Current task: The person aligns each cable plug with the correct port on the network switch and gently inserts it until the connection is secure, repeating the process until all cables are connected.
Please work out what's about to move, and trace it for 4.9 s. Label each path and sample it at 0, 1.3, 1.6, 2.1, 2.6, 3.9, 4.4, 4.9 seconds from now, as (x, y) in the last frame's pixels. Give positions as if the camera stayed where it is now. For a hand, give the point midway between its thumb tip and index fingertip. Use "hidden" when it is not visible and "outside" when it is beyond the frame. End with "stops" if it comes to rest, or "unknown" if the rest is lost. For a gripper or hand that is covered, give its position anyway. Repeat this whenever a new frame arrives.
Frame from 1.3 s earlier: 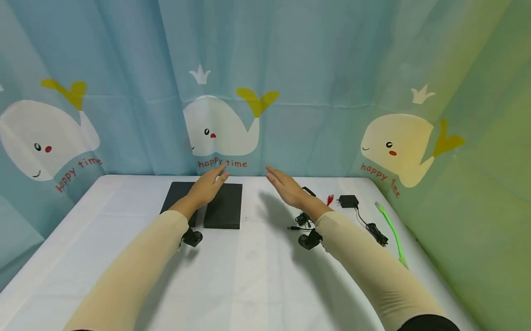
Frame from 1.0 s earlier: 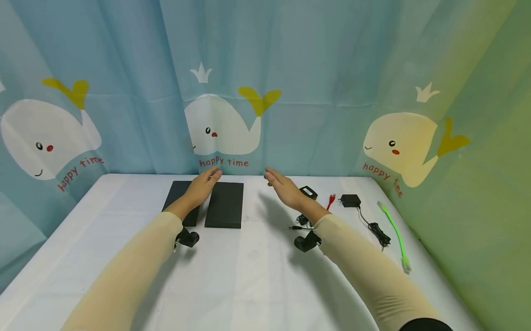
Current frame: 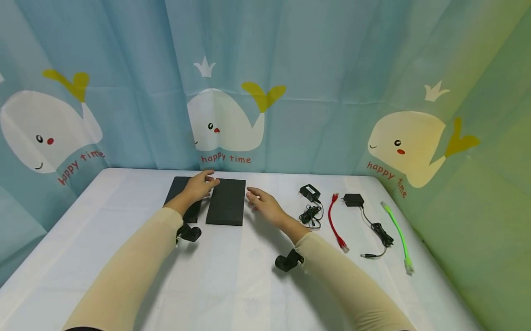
black network switch: (227, 202) (227, 202) (227, 202) (232, 204) (237, 205) (246, 214) stops
left hand: (226, 176) (226, 184) (227, 185) (232, 186) (236, 189) (242, 200) stops
right hand: (257, 191) (251, 203) (251, 203) (257, 206) (262, 209) (271, 219) stops

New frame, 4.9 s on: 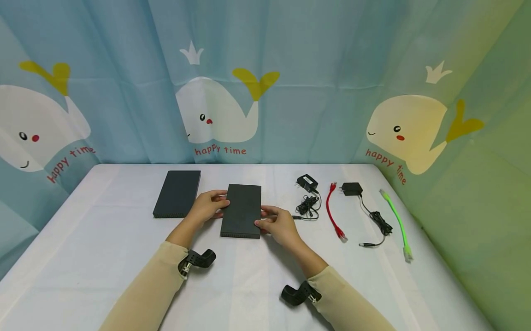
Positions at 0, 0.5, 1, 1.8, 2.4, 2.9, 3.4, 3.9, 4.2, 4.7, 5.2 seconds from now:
black network switch: (241, 211) (242, 211) (241, 211) (242, 210) (246, 210) (245, 210) (245, 210) (246, 210) (246, 210) (247, 207) (251, 206)
left hand: (238, 196) (238, 195) (238, 203) (237, 209) (241, 204) (240, 203) (240, 203) (235, 214) (236, 214) (235, 205) (238, 197)
right hand: (268, 215) (267, 216) (271, 198) (270, 193) (278, 198) (274, 182) (266, 187) (264, 187) (265, 186) (271, 186) (280, 191)

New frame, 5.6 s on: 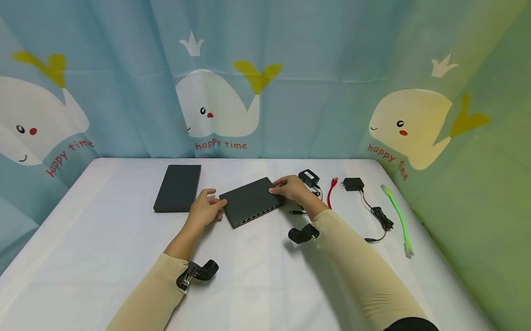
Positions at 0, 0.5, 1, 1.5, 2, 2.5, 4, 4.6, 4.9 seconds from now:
black network switch: (251, 201) (251, 202) (252, 197) (253, 195) (253, 194) (254, 189) stops
left hand: (231, 196) (235, 201) (235, 190) (237, 184) (238, 186) (241, 182) stops
right hand: (281, 187) (281, 187) (284, 190) (285, 192) (287, 192) (288, 187) (304, 208) stops

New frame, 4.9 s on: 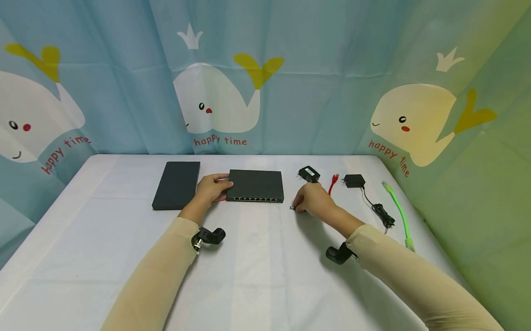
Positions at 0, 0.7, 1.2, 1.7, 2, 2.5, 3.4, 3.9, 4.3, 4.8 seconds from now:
right hand: (305, 209) (305, 206) (303, 205) (300, 206) (299, 208) (298, 208) (294, 208) stops

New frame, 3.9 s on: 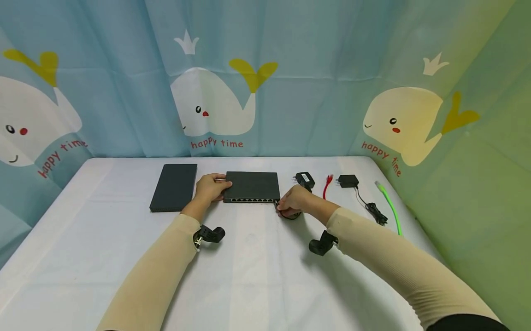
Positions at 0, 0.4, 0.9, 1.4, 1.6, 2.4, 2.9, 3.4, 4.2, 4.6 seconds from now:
right hand: (288, 208) (286, 207) (286, 207) (288, 203) (287, 203) (286, 205) (285, 203) (287, 202) (286, 202) (289, 193)

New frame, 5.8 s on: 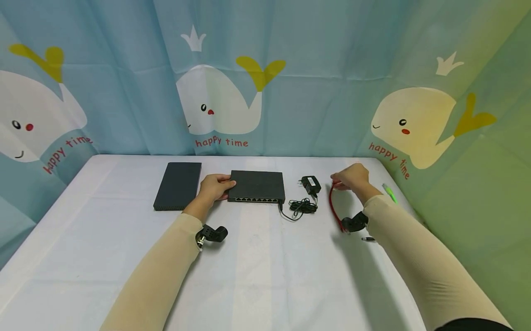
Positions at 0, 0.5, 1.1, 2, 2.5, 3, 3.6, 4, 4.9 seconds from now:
red ethernet cable: (331, 205) (330, 204) (328, 203) (328, 204) (325, 207) (324, 211) (324, 219) (314, 224) (291, 240)
right hand: (345, 178) (345, 182) (346, 183) (351, 183) (342, 184) (337, 186) (333, 187) (319, 192) (290, 203)

